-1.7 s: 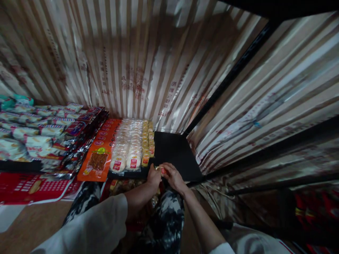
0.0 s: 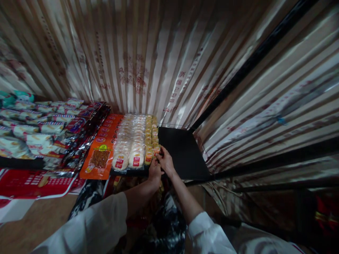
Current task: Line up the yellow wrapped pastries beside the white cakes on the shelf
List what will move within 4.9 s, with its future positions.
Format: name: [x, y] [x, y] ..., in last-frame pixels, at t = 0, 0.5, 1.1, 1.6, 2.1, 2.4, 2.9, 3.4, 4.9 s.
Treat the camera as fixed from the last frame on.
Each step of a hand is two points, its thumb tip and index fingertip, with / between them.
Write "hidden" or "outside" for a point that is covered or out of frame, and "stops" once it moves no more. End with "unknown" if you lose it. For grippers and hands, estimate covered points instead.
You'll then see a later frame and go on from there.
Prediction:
right hand: [157, 154]/[158, 146] [156, 153]/[157, 146] [168, 144]/[164, 141] [163, 134]/[158, 130] [165, 125]/[158, 123] [162, 123]/[154, 122] [160, 121]/[153, 120] unknown

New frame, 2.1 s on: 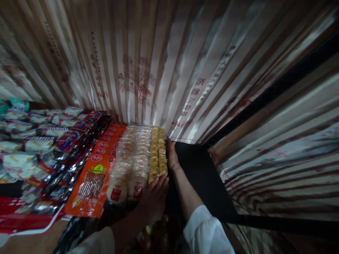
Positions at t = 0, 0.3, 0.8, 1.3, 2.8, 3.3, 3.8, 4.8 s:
left hand: [166, 201]/[169, 185] [166, 200]/[169, 184] [167, 200]/[169, 183] [167, 200]/[169, 184] [131, 215]/[135, 211] [128, 220]/[132, 209] [126, 229]/[129, 220] [130, 233]/[134, 213]
right hand: [174, 142]/[166, 137] [170, 139]/[161, 136] [168, 136]/[159, 134] unknown

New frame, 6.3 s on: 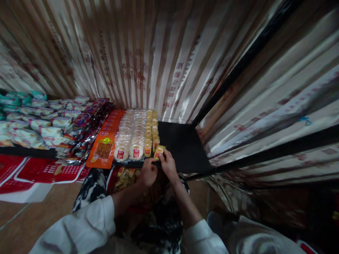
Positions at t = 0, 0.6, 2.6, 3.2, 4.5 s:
yellow wrapped pastry: hidden hidden [132, 179] [131, 179] [164, 147]
right hand: [161, 153]/[160, 148] [158, 152]/[160, 144] [139, 183]/[134, 177] [139, 181]/[139, 172] [164, 150]/[165, 145]

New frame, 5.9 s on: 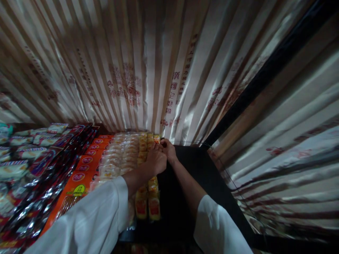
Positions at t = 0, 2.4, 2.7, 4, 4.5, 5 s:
left hand: [164, 161]/[163, 156] outside outside outside outside outside

